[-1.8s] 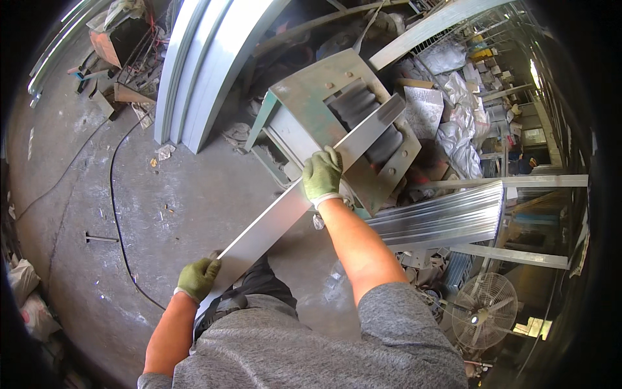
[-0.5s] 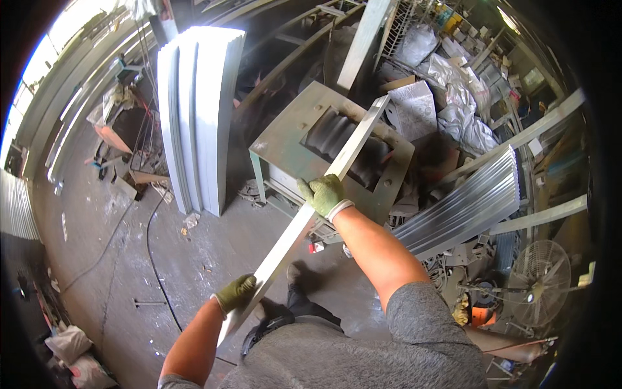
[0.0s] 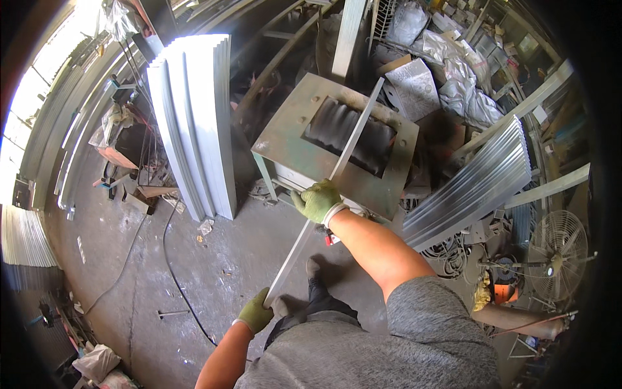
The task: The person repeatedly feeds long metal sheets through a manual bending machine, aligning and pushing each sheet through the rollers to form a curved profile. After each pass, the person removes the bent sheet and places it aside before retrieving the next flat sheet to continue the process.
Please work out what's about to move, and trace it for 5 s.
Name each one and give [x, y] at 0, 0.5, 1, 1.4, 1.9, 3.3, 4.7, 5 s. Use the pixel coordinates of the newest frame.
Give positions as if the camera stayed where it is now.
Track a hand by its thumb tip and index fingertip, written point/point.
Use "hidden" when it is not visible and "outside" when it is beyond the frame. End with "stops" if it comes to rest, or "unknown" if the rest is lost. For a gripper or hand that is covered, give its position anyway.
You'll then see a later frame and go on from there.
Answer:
long silver metal strip: [322, 201] [305, 241] [316, 229] [322, 213] [327, 203] [296, 262] [268, 223] [279, 208]
left hand: [271, 308]/[273, 292] [258, 340]/[258, 325] [268, 324]/[260, 309] [282, 292]/[278, 289] [294, 259]/[288, 267] [252, 334]/[250, 335] [259, 277]/[229, 254] [261, 264]/[233, 241]
right hand: [293, 194]/[308, 202] [269, 248]/[285, 255] [286, 235]/[301, 241] [300, 200]/[310, 206] [314, 174]/[322, 181] [266, 271]/[276, 272] [261, 239]/[261, 238] [278, 211]/[276, 208]

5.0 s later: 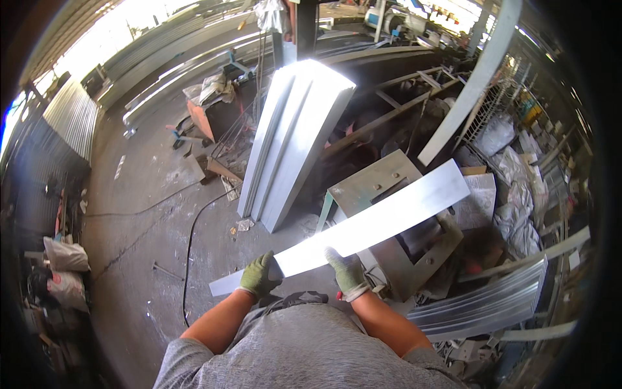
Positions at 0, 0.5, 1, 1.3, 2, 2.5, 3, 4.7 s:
long silver metal strip: [326, 246] [313, 211] [294, 181] [293, 175] [290, 167] [297, 163] [299, 149] hidden
left hand: [281, 281]/[271, 250] [303, 227]/[293, 199] [285, 195]/[277, 174] [284, 189]/[275, 169] [279, 182]/[267, 163] [283, 183]/[269, 167] [302, 176]/[302, 169] [292, 244]/[290, 237]
right hand: [328, 248]/[326, 244] [328, 215]/[324, 218] [341, 239]/[340, 241] [341, 253]/[343, 252] [344, 259]/[347, 260] [337, 256]/[340, 258] [333, 256]/[338, 261] [380, 359]/[384, 370]

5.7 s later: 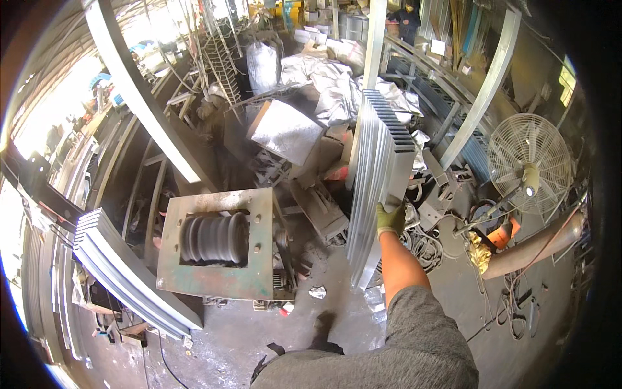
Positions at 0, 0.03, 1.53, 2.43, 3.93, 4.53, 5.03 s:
long silver metal strip: [392, 209] [392, 210] [230, 334] [232, 299] [229, 177] [232, 204] [240, 269]
left hand: [243, 384]/[233, 381] [243, 383]/[233, 380] outside outside [232, 253]/[227, 258] [239, 301]/[235, 309] [253, 374]/[252, 374]
right hand: [379, 204]/[405, 200] [379, 206]/[404, 201] [224, 309]/[228, 308] [220, 276]/[232, 284] [350, 322]/[352, 329] [323, 319]/[327, 328] [246, 310]/[253, 304]

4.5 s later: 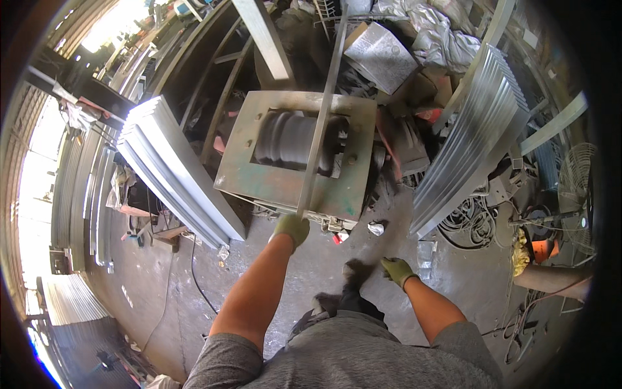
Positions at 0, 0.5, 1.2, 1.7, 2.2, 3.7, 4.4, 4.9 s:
long silver metal strip: [326, 109] [317, 181] [312, 266] [298, 223] [300, 198] [294, 261] [296, 278] [297, 209]
left hand: [308, 217]/[298, 225] [294, 301]/[291, 301] [282, 373]/[279, 370] [286, 346]/[280, 337] [280, 292]/[281, 298] [269, 347]/[273, 352] [264, 371]/[267, 373] [276, 318]/[272, 319]
right hand: [382, 258]/[381, 269] [315, 228]/[321, 223] [293, 301]/[299, 294] [285, 230]/[296, 205] [289, 164]/[296, 147] [280, 257]/[285, 237] [269, 312]/[276, 290] [284, 217]/[289, 193]

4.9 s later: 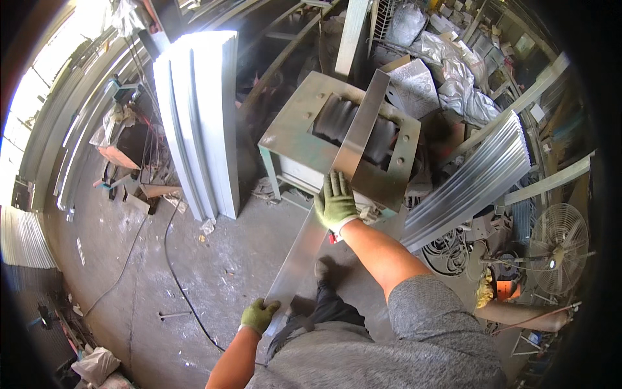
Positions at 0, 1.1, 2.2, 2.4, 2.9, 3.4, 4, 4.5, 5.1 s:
long silver metal strip: [332, 193] [369, 108] [363, 133] [364, 124] [370, 108] [363, 128] [356, 168] [327, 222] [329, 211]
left hand: [279, 304]/[269, 305] [348, 165]/[330, 174] [343, 206]/[337, 204] [347, 186]/[345, 184] [357, 155]/[341, 164] [340, 189]/[325, 200] [329, 242]/[316, 248] [285, 310]/[277, 310] [272, 315]/[269, 316]
right hand: [317, 197]/[329, 175] [354, 134]/[361, 125] [348, 165]/[356, 151] [355, 146]/[362, 135] [361, 125]/[367, 120] [348, 140]/[359, 122] [341, 184]/[353, 159] [300, 263]/[314, 236] [318, 250]/[319, 254]

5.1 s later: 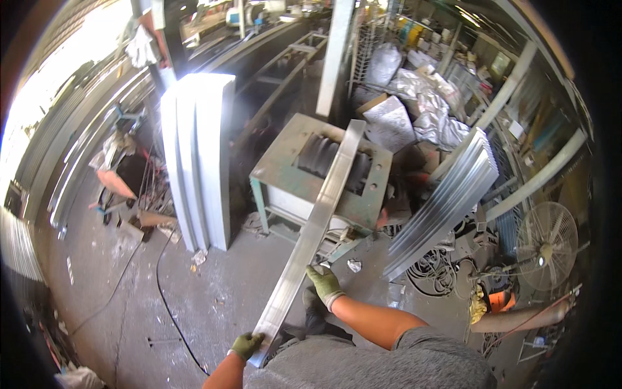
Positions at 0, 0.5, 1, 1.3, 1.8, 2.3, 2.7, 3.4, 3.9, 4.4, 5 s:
long silver metal strip: [313, 236] [335, 200] [345, 153] [354, 136] [353, 145] [339, 191] [324, 234] [308, 262] [318, 216] [327, 196] [315, 221]
left hand: [262, 336]/[259, 338] [307, 291]/[296, 278] [314, 232]/[308, 231] [325, 201]/[320, 206] [322, 217]/[314, 220] [296, 297]/[292, 292] [274, 347]/[270, 342] [245, 387]/[240, 377] [276, 326]/[271, 320] [294, 270]/[284, 283] [271, 306]/[267, 314]
right hand: [304, 271]/[305, 275] [315, 238]/[318, 243] [332, 233]/[331, 235] [348, 270]/[346, 274] [341, 275]/[339, 279] [334, 226]/[340, 216] [309, 241]/[315, 238] [284, 307]/[285, 297] [300, 206]/[305, 209] [314, 174]/[319, 178] [301, 203]/[307, 207]

